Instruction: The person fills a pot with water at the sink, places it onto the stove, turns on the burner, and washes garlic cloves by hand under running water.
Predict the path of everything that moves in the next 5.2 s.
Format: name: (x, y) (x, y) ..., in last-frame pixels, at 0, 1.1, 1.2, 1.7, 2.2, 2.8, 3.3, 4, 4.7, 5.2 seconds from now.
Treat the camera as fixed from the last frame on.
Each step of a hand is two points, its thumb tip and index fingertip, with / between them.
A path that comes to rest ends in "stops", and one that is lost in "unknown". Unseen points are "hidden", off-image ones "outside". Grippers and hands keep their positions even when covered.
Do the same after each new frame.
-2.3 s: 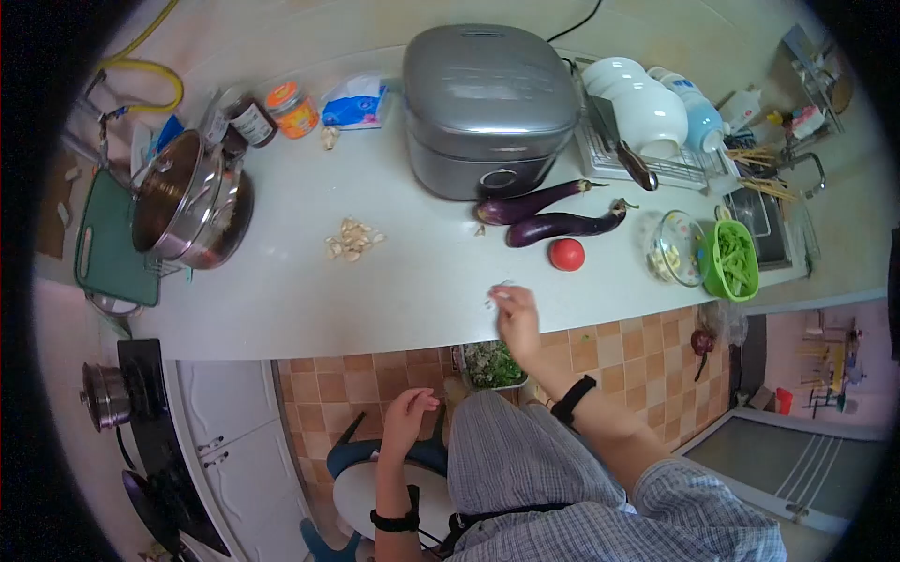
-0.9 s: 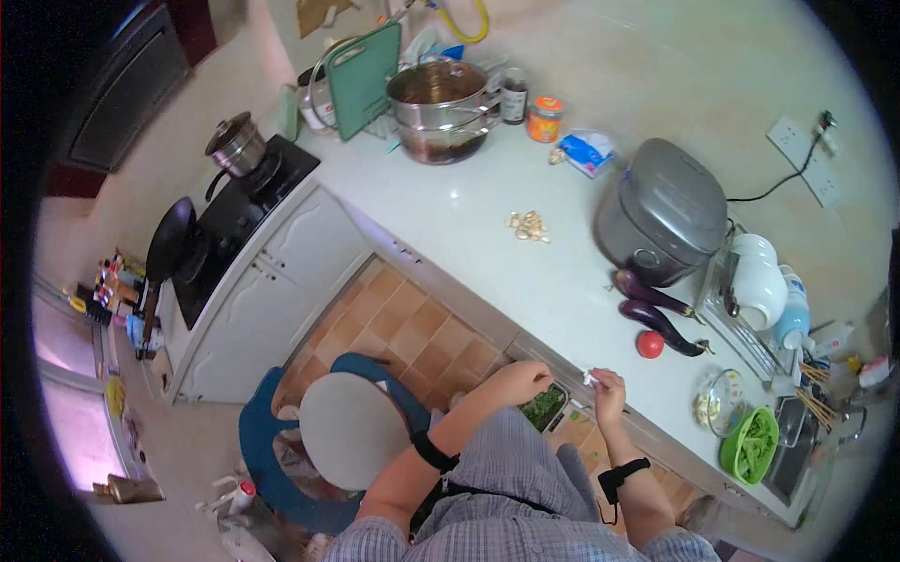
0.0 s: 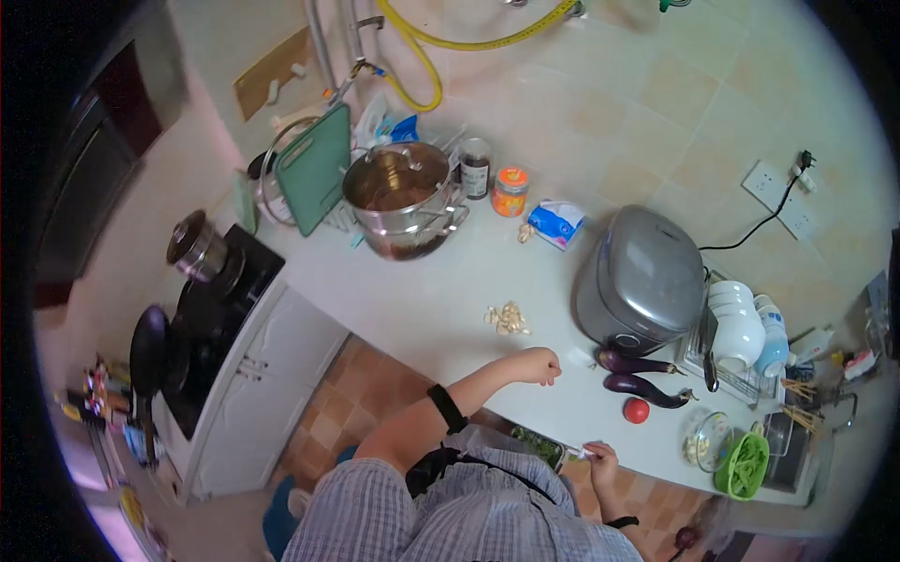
crumpled white tissue: (582, 452) (552, 419) (502, 379) (605, 446) (606, 442) (610, 442) (597, 395) (452, 364) (621, 450) (545, 418)
left hand: (557, 372)/(554, 377) (472, 329)/(473, 335) (479, 340)/(479, 345) (496, 359)/(496, 365) (507, 362)/(505, 367) (501, 352)/(500, 357) (489, 341)/(483, 351) (451, 329)/(451, 335) (491, 356)/(486, 361) (458, 326)/(456, 334)
right hand: (591, 456)/(586, 446) (551, 428)/(552, 423) (506, 394)/(508, 385) (603, 454)/(609, 449) (605, 453)/(609, 447) (607, 456)/(611, 448) (597, 406)/(599, 400) (453, 378)/(450, 371) (621, 455)/(627, 450) (553, 429)/(552, 416)

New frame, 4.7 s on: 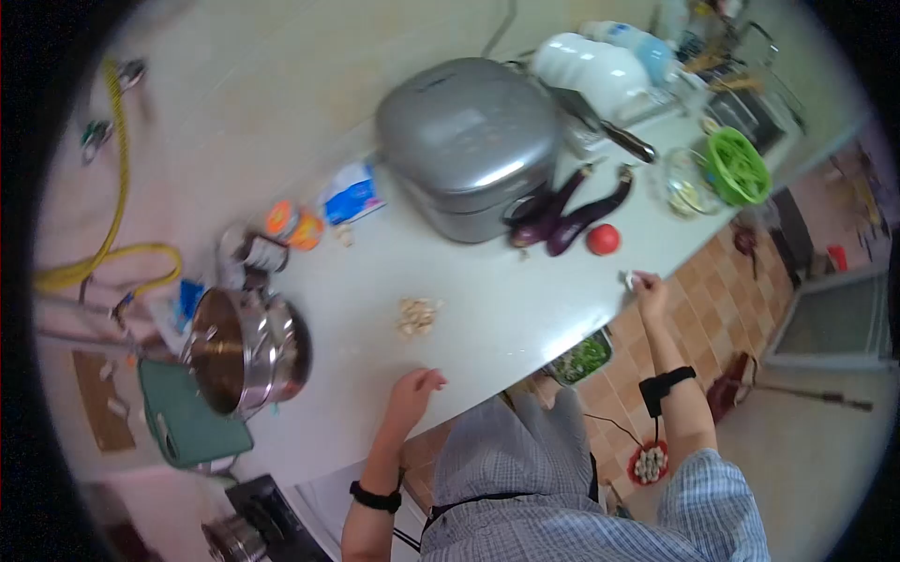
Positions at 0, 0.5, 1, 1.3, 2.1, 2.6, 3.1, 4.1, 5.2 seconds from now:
crumpled white tissue: (630, 281) (541, 347) (436, 401) (489, 379) (518, 341) (534, 318) (534, 318) hidden hidden
large steel steamer pot with glass lid: (245, 351) (245, 351) (245, 351) (245, 351) (245, 351) (241, 344) (265, 372) (702, 439) (796, 440)
left hand: (436, 376)/(439, 381) (384, 394)/(393, 398) (360, 437)/(368, 436) (332, 442)/(338, 443) (197, 391)/(208, 383) (190, 378)/(207, 363) (199, 358)/(228, 343) (619, 357)/(615, 372) (825, 368)/(814, 377)
right hand: (636, 285)/(635, 275) (558, 346)/(544, 341) (452, 399)/(440, 395) (497, 371)/(492, 368) (323, 308)/(336, 299) (279, 284)/(278, 304) (336, 335)/(332, 348) (765, 450)/(752, 446) (779, 496)/(780, 479)

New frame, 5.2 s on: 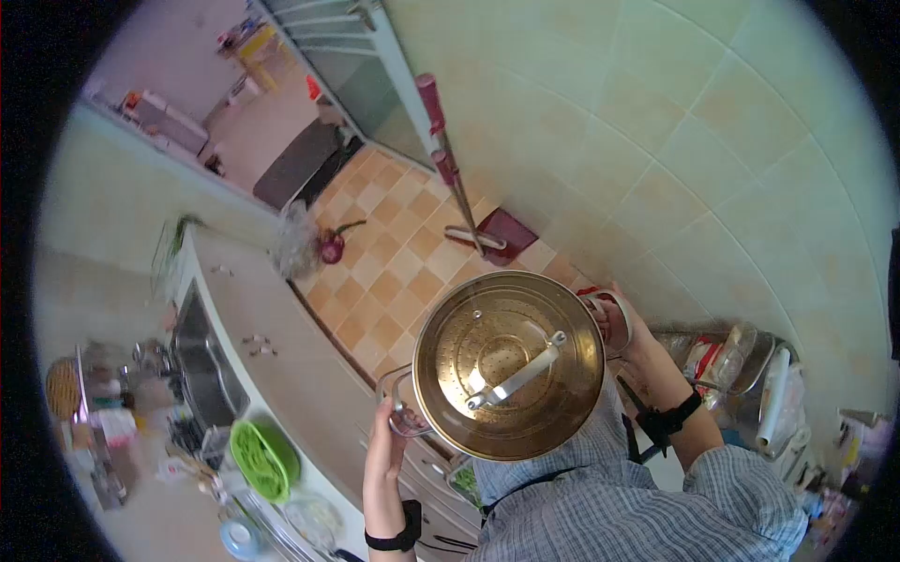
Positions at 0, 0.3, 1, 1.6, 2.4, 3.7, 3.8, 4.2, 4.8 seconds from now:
large steel steamer pot with glass lid: (509, 365) (534, 304) (545, 316) (541, 296) (552, 275) (562, 283) stops
left hand: (380, 398)/(403, 407) (416, 284)/(424, 301) (500, 271)/(496, 274) (511, 263)/(510, 265) (527, 244)/(529, 249) (536, 251)/(535, 250) (548, 259)/(548, 255) (608, 300)/(600, 306) (632, 377)/(629, 378)
right hand: (613, 282)/(583, 304) (657, 285)/(623, 292) (596, 337)/(595, 339) (576, 313)/(576, 319) (587, 292)/(588, 297) (594, 323)/(592, 327) (580, 345)/(574, 343) (581, 421)/(576, 410) (496, 528)/(505, 515)

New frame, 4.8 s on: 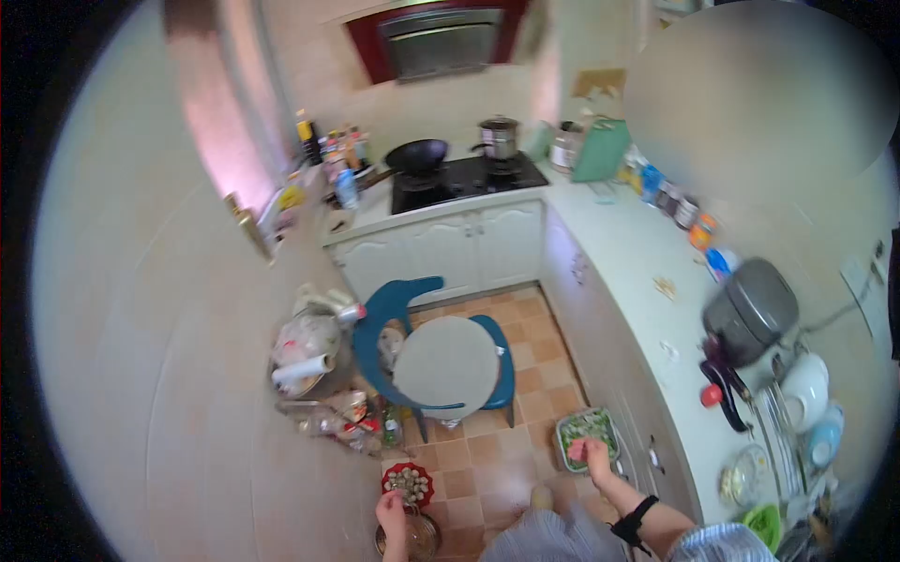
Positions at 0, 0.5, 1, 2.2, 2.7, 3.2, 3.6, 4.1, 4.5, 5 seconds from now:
green cutting board: (600, 150) (600, 150) (600, 150) (600, 150) (606, 147) (598, 140) (603, 111) (618, 209) (606, 226) (605, 243)
left hand: (397, 494)/(400, 493) (493, 410)/(499, 408) (588, 332)/(594, 338) (577, 134)/(578, 135) (611, 129)/(605, 122) (599, 111)/(602, 108) (588, 79)/(587, 72) (609, 161)/(612, 162) (590, 179)/(592, 181) (580, 199)/(581, 194)
right hand: (588, 437)/(574, 444) (660, 414)/(645, 416) (691, 415)/(679, 412) (670, 322)/(656, 322) (652, 281)/(641, 283) (636, 284)/(628, 285) (631, 284)/(629, 280) (639, 294)/(637, 290) (637, 285)/(633, 285) (619, 266)/(614, 267)

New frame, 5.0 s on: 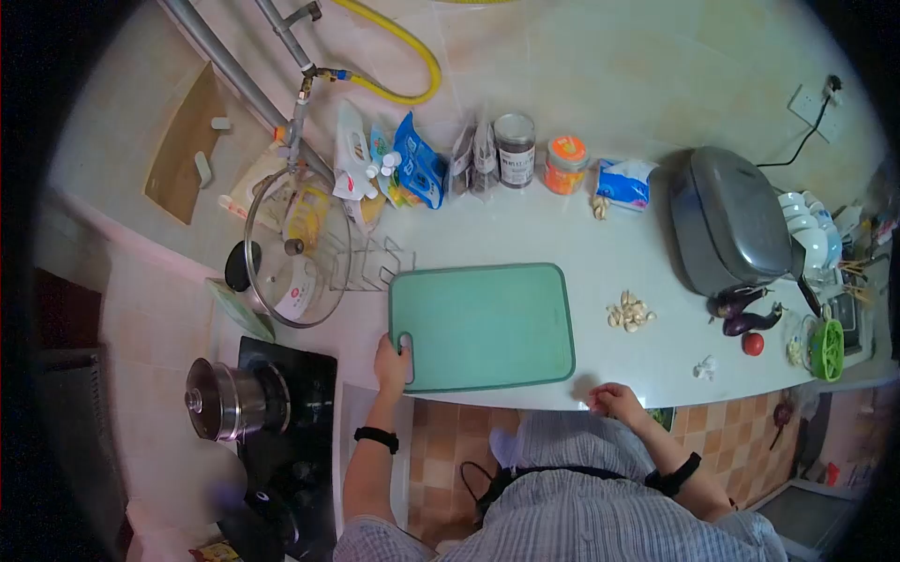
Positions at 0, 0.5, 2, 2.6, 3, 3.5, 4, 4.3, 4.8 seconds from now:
green cutting board: (482, 326) (490, 315) (517, 312) stops
small teal clip: (418, 286) (418, 286) (418, 286) (426, 277) (400, 297) (407, 304) stops
pile of garlic cloves: (630, 312) (630, 312) (630, 312) (630, 312) (630, 312) (620, 312) (636, 313) (641, 318) (644, 325)
left hand: (404, 346)/(393, 336) (407, 324)/(401, 316) (436, 321)/(431, 297) (424, 297)/(414, 291) (397, 315)/(389, 310) (532, 328)/(533, 318) (606, 335)/(605, 330) (616, 322)/(614, 306) (604, 332)/(600, 317)
right hand: (601, 394)/(591, 394) (611, 396)/(603, 396) (644, 373)/(635, 372) (655, 375)/(646, 375) (655, 370)/(647, 370) (616, 325)/(630, 294) (628, 320)/(630, 306) (656, 321)/(663, 306) (657, 345)/(647, 354)

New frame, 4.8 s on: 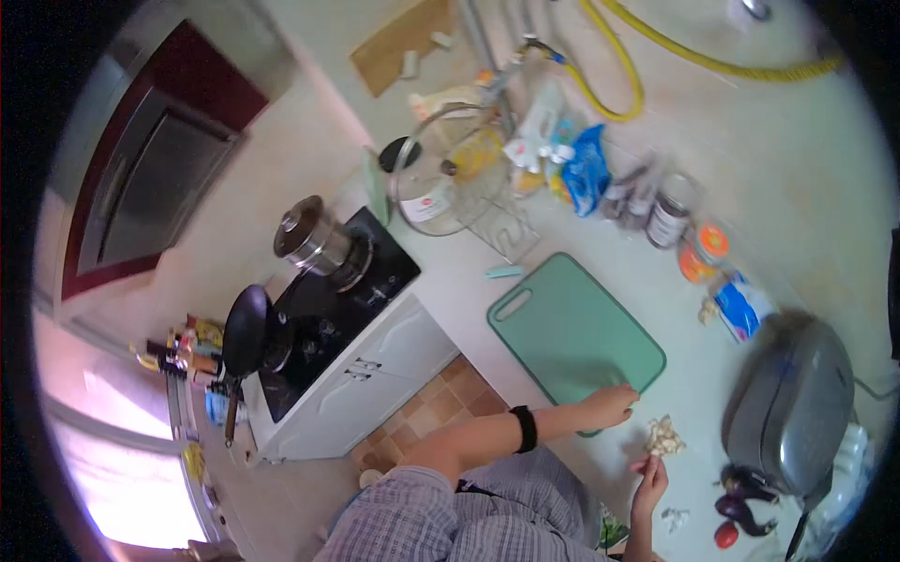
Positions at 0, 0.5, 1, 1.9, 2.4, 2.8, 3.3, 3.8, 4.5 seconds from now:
small steel steamer insert with glass lid: (307, 233) (307, 233) (305, 231) (307, 230) (297, 239) (387, 273) (494, 228) (498, 202) (501, 208)
left hand: (627, 410)/(635, 396) (341, 279)/(341, 271) (274, 260)/(273, 260) (273, 239)/(278, 239) (256, 250)/(257, 244) (326, 275)/(329, 257) (442, 227)/(443, 213) (454, 194)/(453, 182) (399, 229)/(402, 218)
right hand: (655, 458)/(643, 458) (537, 381)/(529, 387) (340, 253)/(344, 252) (318, 212)/(321, 212) (305, 225)/(320, 215) (413, 273)/(427, 268) (524, 235)/(530, 229) (532, 219)/(535, 214) (542, 226)/(541, 230)

